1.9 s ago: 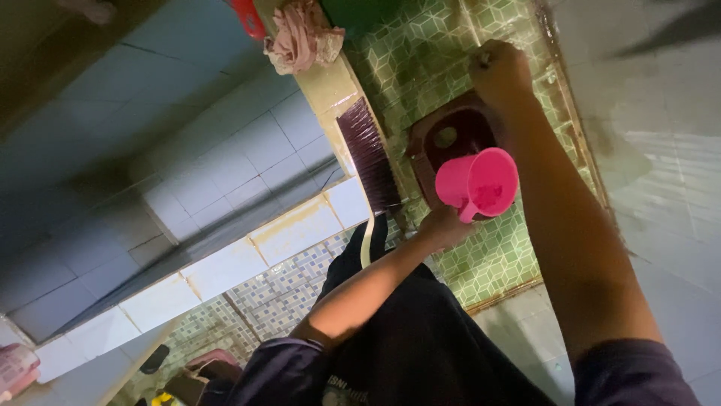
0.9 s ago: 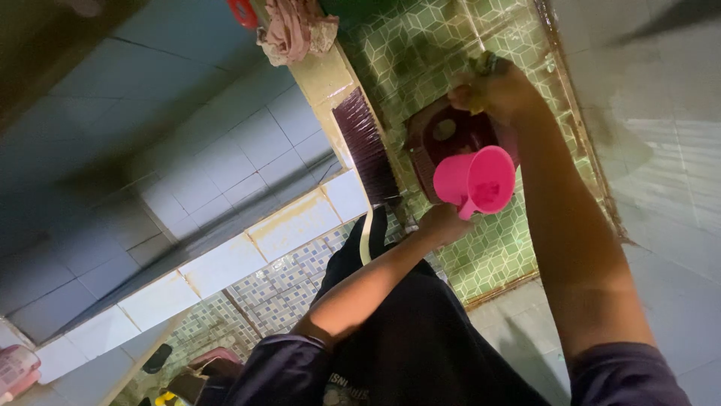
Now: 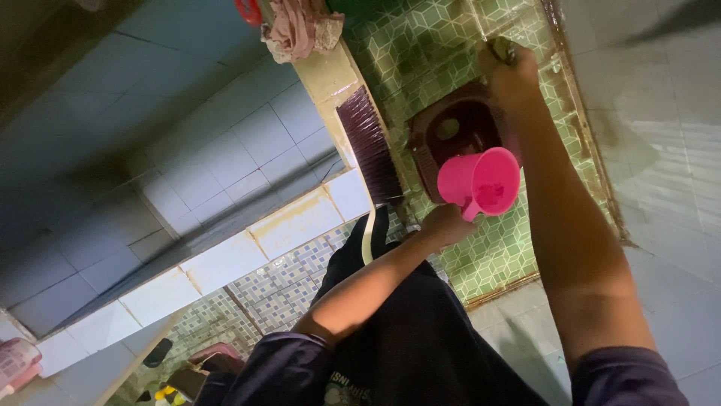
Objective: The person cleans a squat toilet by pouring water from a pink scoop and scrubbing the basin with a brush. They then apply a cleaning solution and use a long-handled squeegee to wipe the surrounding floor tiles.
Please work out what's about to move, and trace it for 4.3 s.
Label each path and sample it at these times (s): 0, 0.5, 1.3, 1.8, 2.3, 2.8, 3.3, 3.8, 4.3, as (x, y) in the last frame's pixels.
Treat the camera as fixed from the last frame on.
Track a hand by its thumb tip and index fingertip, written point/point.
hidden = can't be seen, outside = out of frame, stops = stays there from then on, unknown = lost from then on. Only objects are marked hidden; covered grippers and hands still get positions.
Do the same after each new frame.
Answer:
pink plastic water scoop: (480, 182) (478, 180) (474, 179) (480, 181) (504, 177) (485, 335) (209, 405) outside outside
crumpled cleaning solution sachet: (501, 51) (494, 31) (508, 28) (530, 38) (574, 116) (537, 160) (418, 174) (410, 203) (364, 212)
left hand: (474, 228)/(461, 227) (471, 227)/(459, 226) (472, 224)/(458, 222) (479, 221)/(468, 222) (485, 187)/(479, 180) (447, 195)/(447, 210) (280, 207)/(295, 222) (272, 222)/(291, 224) (340, 231)/(339, 218)
right hand: (482, 52)/(478, 51) (479, 30)/(483, 27) (484, 37)/(489, 41) (518, 38)/(519, 34) (615, 101)/(587, 82) (576, 145)/(554, 141) (431, 171)/(425, 163) (419, 200)/(413, 200) (376, 214)/(373, 205)

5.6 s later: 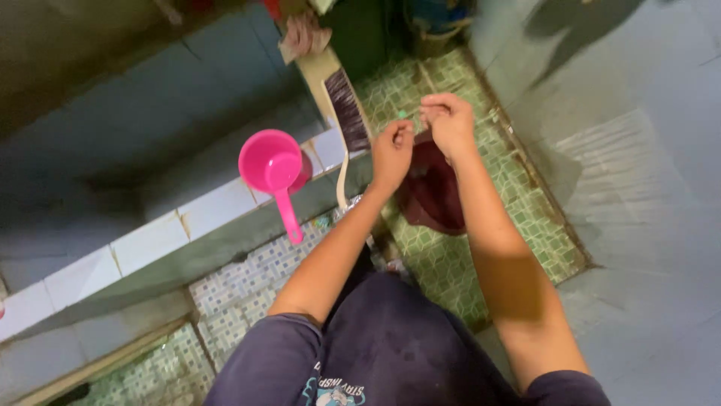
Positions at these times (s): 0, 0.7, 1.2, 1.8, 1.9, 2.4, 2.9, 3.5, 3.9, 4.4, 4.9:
long-handled squeegee with white head: hidden outside outside outside outside outside (584, 63) (526, 106) (516, 102) (504, 110) (498, 114)
left hand: (410, 129)/(410, 125) outside outside outside outside outside (500, 87)/(500, 79) (485, 111)/(470, 116) (483, 104)/(469, 105) (481, 108)/(467, 111) (465, 132)/(461, 133)
right hand: (426, 110)/(424, 102) outside outside outside outside outside outside (631, 112)/(620, 137) (601, 106)/(584, 133) (570, 137)/(554, 141) (550, 133)/(556, 144)

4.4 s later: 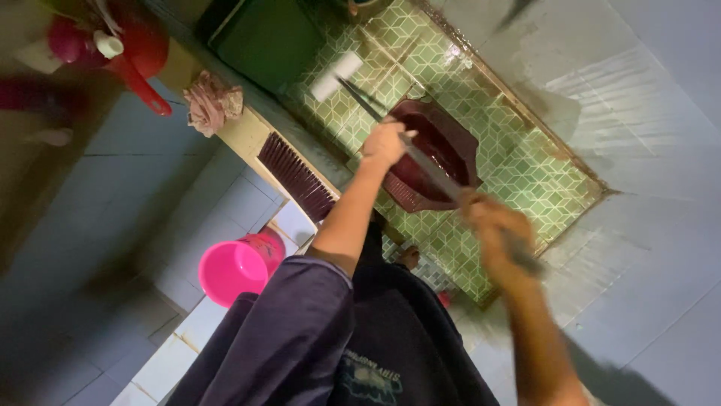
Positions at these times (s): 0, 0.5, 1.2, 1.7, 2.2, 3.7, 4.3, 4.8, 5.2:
long-handled squeegee with white head: (421, 159) (402, 187) (381, 191) (369, 153) (398, 166) (443, 148) (444, 127) (461, 151) (464, 159)
left hand: (414, 134)/(401, 137) (399, 169)/(397, 168) (383, 173)/(386, 166) (375, 131)/(367, 131) (405, 140)/(392, 144) (430, 132)/(423, 132) (434, 102)/(422, 98) (438, 131)/(445, 129) (437, 148)/(432, 149)
right hand: (478, 211)/(464, 214) (408, 288)/(422, 291) (353, 304)/(384, 302) (366, 245)/(384, 241) (413, 248)/(422, 262) (496, 219)/(494, 209) (602, 223)/(559, 251) (556, 208)/(535, 237) (604, 227)/(585, 246)

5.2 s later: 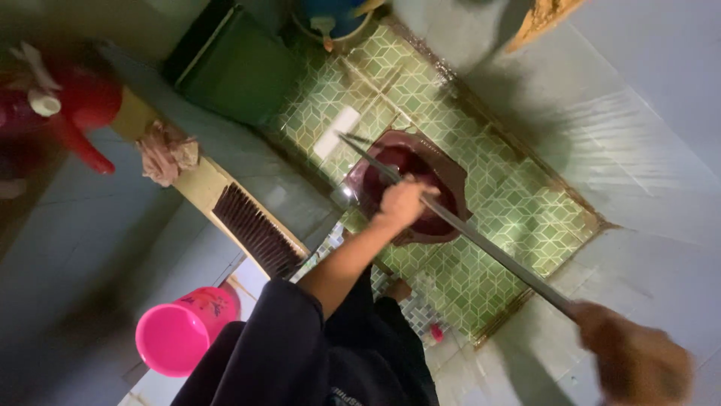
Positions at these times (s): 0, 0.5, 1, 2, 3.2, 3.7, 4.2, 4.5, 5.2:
long-handled squeegee with white head: (456, 223) (424, 193) (409, 216) (427, 251) (411, 350) (428, 339) (446, 327) (419, 264) (437, 308)
left hand: (431, 196)/(425, 196) (398, 148)/(390, 141) (391, 158)/(381, 159) (401, 194)/(391, 207) (406, 286)/(396, 294) (428, 281)/(414, 284) (456, 294)/(439, 292) (431, 259)/(416, 253) (440, 265)/(429, 257)
right hand: (608, 333)/(587, 350) (516, 303)/(505, 317) (477, 334)/(482, 353) (532, 356)/(531, 378) outside outside outside (421, 397)/outside outside

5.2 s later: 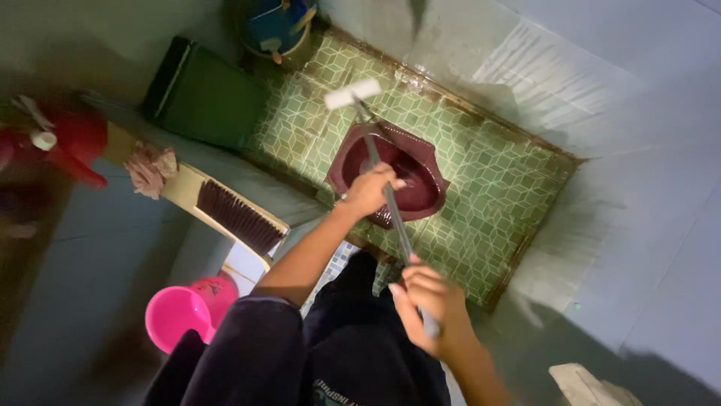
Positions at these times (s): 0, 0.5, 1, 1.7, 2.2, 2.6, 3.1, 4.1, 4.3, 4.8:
long-handled squeegee with white head: (390, 201) (376, 188) (401, 201) (367, 151) (374, 152) (485, 183) (494, 200) (493, 261) (487, 256) (504, 313)
left hand: (398, 183)/(389, 181) (391, 178)/(376, 178) (417, 200)/(401, 197) (391, 154)/(375, 149) (388, 139)/(373, 139) (466, 170)/(481, 160) (480, 181)/(495, 173) (500, 245)/(488, 248) (490, 233)/(492, 236) (509, 284)/(510, 281)
right hand: (393, 284)/(406, 298) (369, 273)/(378, 284) (353, 293)/(370, 317) (295, 209)/(316, 234) (383, 218)/(384, 227) (583, 250)/(550, 261) (573, 280)/(557, 279) (515, 347)/(508, 354) (463, 350)/(466, 358) (468, 405)/outside

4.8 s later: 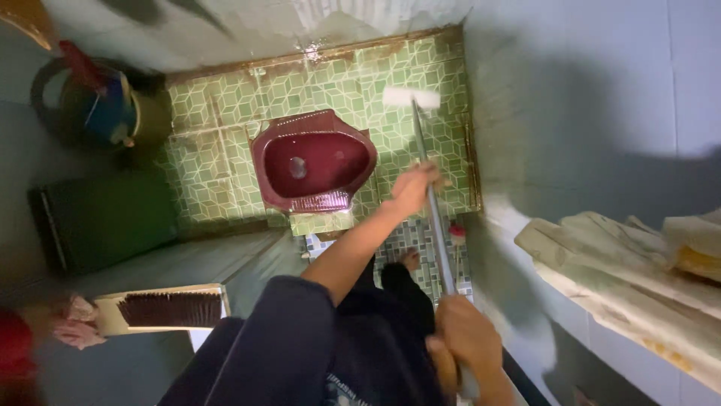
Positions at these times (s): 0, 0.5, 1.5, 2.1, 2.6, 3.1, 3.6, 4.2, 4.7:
long-handled squeegee with white head: (436, 221) (482, 266) (495, 303) (465, 250) (475, 235) (465, 216) (468, 182) (509, 193) (497, 216)
left hand: (441, 188)/(440, 184) (472, 229)/(472, 227) (488, 259)/(481, 258) (469, 225)/(460, 216) (478, 237)/(469, 226) (464, 220)/(465, 207) (456, 154)/(455, 152) (497, 168)/(502, 169) (482, 173)/(478, 176)
right hand: (428, 332)/(442, 339) (509, 405)/outside outside (494, 339)/(479, 316) (510, 334)/(498, 314) (507, 321)/(493, 297) (554, 299)/(556, 277) (568, 308)/(556, 316) (533, 327)/(526, 334)

